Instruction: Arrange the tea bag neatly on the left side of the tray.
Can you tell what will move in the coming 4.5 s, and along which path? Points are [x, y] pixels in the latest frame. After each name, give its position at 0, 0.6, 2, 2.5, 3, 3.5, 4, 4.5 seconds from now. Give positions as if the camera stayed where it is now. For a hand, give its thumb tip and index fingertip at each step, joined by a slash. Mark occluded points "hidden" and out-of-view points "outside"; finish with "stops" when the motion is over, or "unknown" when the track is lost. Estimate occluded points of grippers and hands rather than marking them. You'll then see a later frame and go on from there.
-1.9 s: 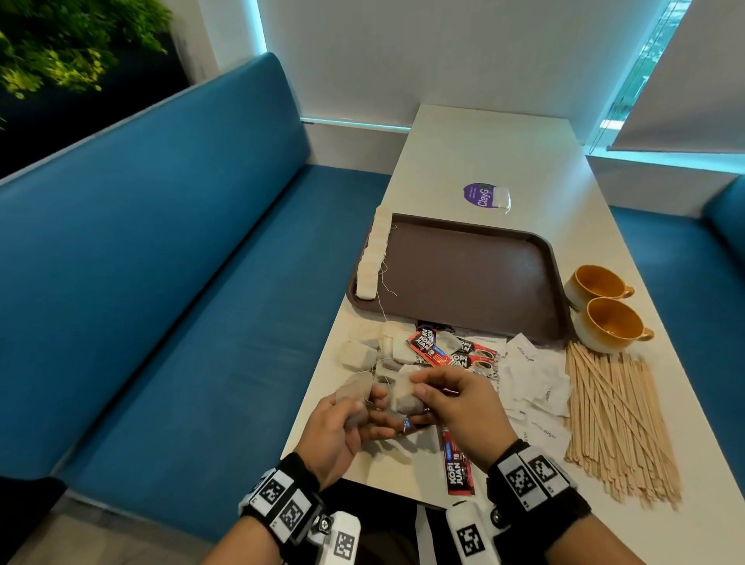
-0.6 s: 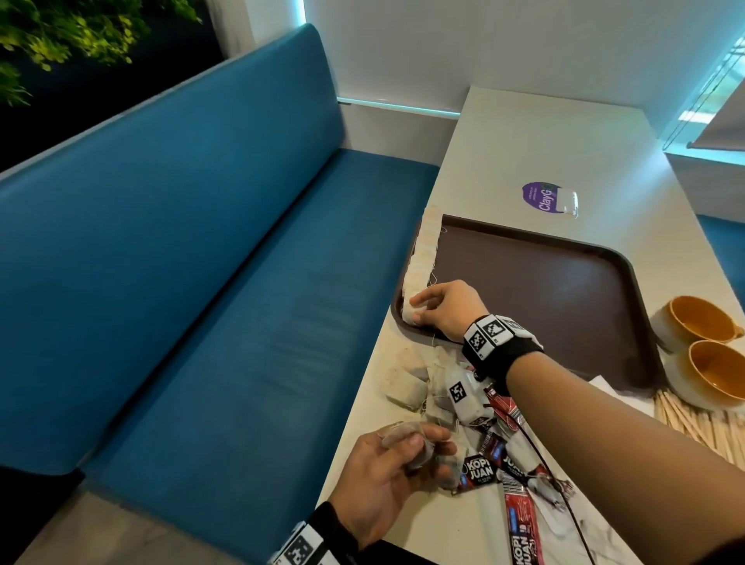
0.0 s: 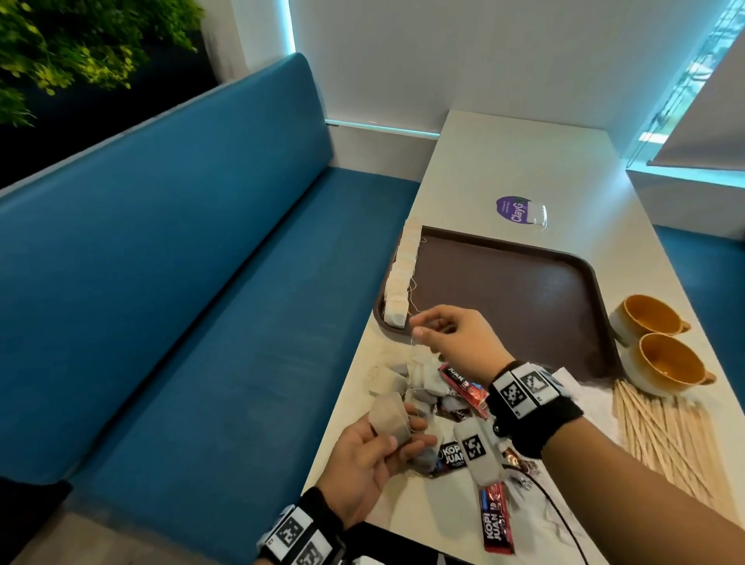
white tea bag: [389, 417] [412, 426] [449, 246] [439, 238] [430, 230] stops
white tea bag: hidden hidden [383, 412] [385, 407] [387, 402] [389, 397] [419, 419] [472, 442]
left hand: [404, 443]/[413, 414] [423, 452]/[426, 429] [391, 412]/[386, 418] unknown
right hand: [415, 329]/[413, 325] [433, 448]/[432, 437] [450, 239]/[450, 239] unknown

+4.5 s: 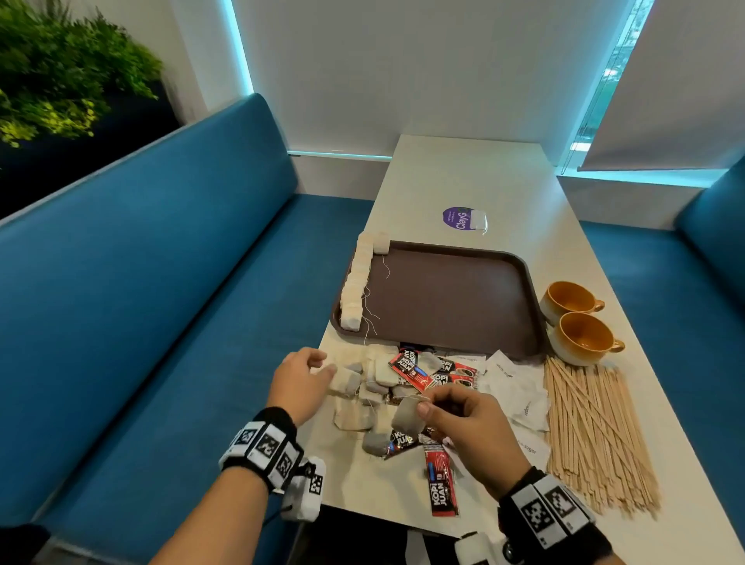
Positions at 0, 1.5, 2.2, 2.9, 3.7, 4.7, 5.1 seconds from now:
white tea bag: [409, 416] [392, 260] [379, 251] stops
bunch of tea bags: [343, 381] [321, 424] [321, 420] [314, 425] [314, 416] [308, 407] [297, 412]
white tea bag: [350, 356] [350, 356] [350, 356] [350, 356] [352, 381] hidden hidden
left hand: [332, 365]/[326, 358] [337, 415]/[334, 405] [318, 401]/[335, 408] [332, 421]/[334, 402] [318, 397]/[323, 388] [321, 417]/[319, 401] [302, 401]/[302, 398]
right hand: [422, 408]/[420, 409] [399, 254]/[398, 257] [380, 239]/[384, 235] [354, 278]/[354, 276] [358, 366]/[354, 365] [345, 380]/[342, 377] [362, 420]/[345, 397]

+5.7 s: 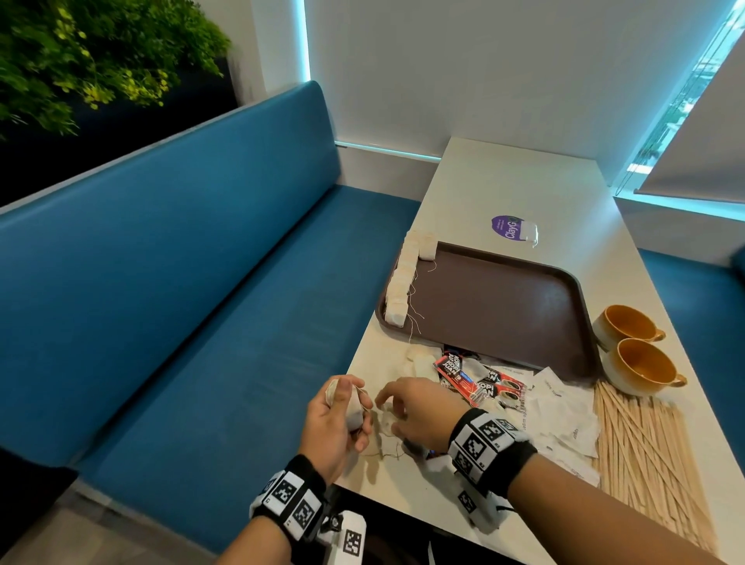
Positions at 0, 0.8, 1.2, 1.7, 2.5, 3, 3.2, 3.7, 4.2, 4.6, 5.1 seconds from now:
bunch of tea bags: [347, 403] [375, 427] [363, 409] [364, 406] [372, 419] [366, 411] [366, 411] [366, 413] [407, 432] [371, 418] [369, 409]
left hand: [348, 377]/[362, 388] [362, 379]/[392, 400] [386, 420]/[389, 398] [386, 397]/[385, 388] [350, 372]/[387, 391] [391, 414]/[383, 387] [395, 414]/[384, 388] [378, 385]/[384, 388] [394, 386]/[425, 401] [398, 430]/[394, 389] [396, 407]/[386, 387]
right hand: [394, 422]/[378, 401] [387, 417]/[390, 421] [432, 380]/[433, 375] [418, 392]/[420, 372] [360, 439]/[360, 414] [428, 418]/[437, 414] [411, 440]/[431, 423] [427, 414]/[435, 413] [421, 423]/[424, 417] [440, 382]/[445, 386] [415, 391]/[414, 366]

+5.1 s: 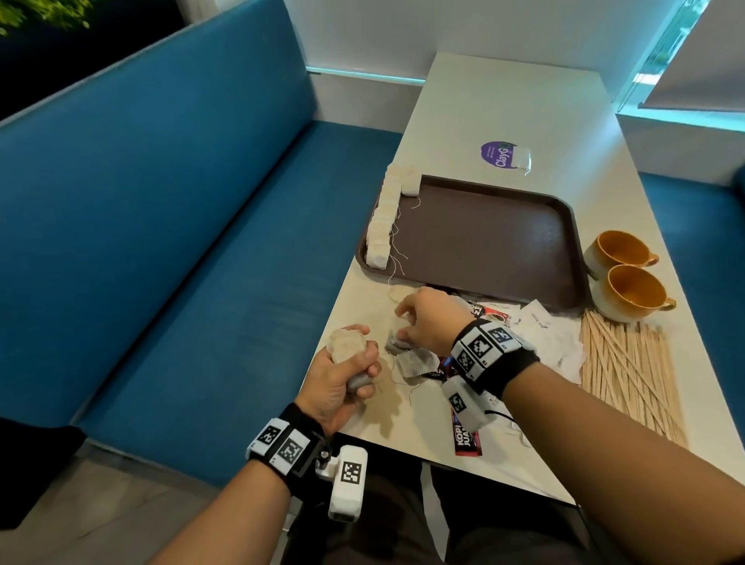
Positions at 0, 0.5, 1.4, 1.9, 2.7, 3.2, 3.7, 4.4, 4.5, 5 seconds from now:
bunch of tea bags: [349, 354] [355, 358] [361, 362] [364, 359] [374, 377] [365, 365] [367, 363] [380, 377] [379, 376] [371, 368]
left hand: [377, 350]/[367, 332] [376, 364]/[374, 331] [390, 368]/[383, 331] [393, 360]/[386, 340] [372, 341]/[395, 349] [401, 378]/[394, 340] [405, 383]/[397, 341] [361, 335]/[396, 339] [366, 342]/[397, 341] [399, 378]/[396, 346]
right hand: [399, 333]/[397, 308] [402, 336]/[408, 311] [406, 321]/[413, 312] [417, 375]/[425, 355] [382, 365]/[381, 353] [488, 321]/[492, 320] [472, 359]/[480, 344] [383, 378]/[382, 369] [381, 370]/[380, 362] [490, 329]/[494, 330]

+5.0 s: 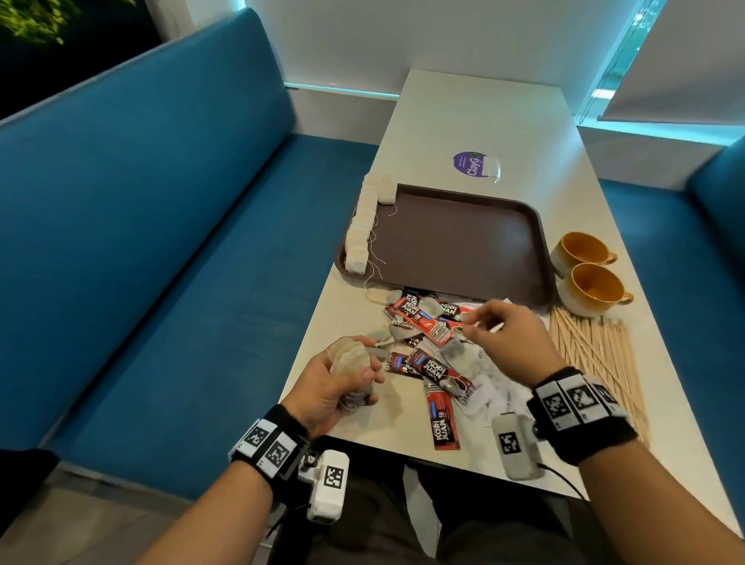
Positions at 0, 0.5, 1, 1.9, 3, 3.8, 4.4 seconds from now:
greyish tea bag: [454, 350] [455, 355] [370, 368] hidden hidden hidden hidden
left hand: [378, 376]/[375, 346] [379, 375]/[373, 343] [356, 353]/[379, 346] [376, 365]/[374, 339] [363, 344]/[373, 342] [355, 357]/[360, 333] [363, 351]/[363, 332]
right hand: [464, 326]/[467, 327] [462, 361]/[471, 358] [372, 366]/[370, 353] [444, 332]/[446, 325] [376, 353]/[369, 345] [386, 328]/[381, 314] [382, 329]/[388, 327]

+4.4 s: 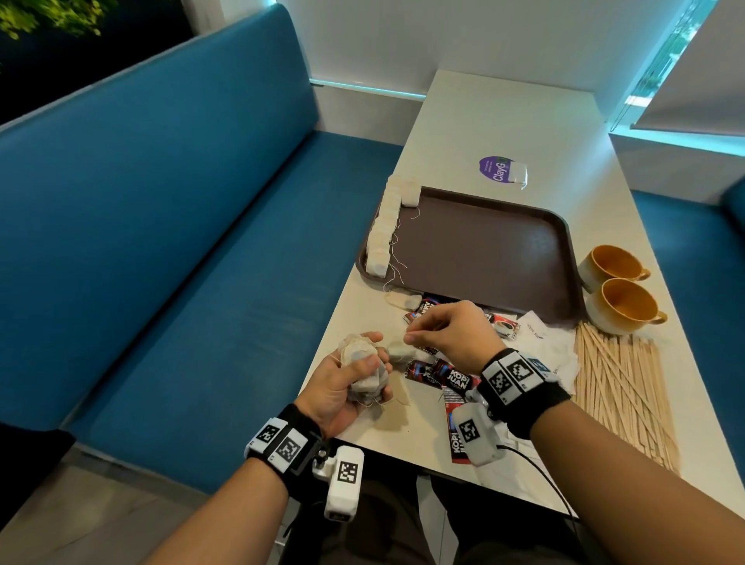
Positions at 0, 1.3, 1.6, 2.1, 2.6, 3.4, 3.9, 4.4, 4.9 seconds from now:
white tea bag: [400, 351] [406, 325] hidden hidden hidden hidden hidden hidden hidden
white tea bag: hidden hidden hidden hidden hidden [460, 318] [456, 319] [451, 314] [384, 354]
left hand: [385, 358]/[384, 337] [384, 352]/[382, 337] [348, 328]/[392, 340] [389, 367]/[386, 338] [386, 362]/[383, 338] [374, 336]/[393, 347] [391, 359]/[389, 340] [390, 358]/[387, 339] [375, 340]/[391, 341]
right hand: [404, 336]/[410, 334] [413, 317]/[415, 315] [369, 359]/[374, 359] [407, 315]/[408, 315] [398, 334]/[400, 338] [370, 373]/[365, 369] [462, 309]/[475, 316] [454, 315]/[462, 309] [380, 365]/[379, 351]

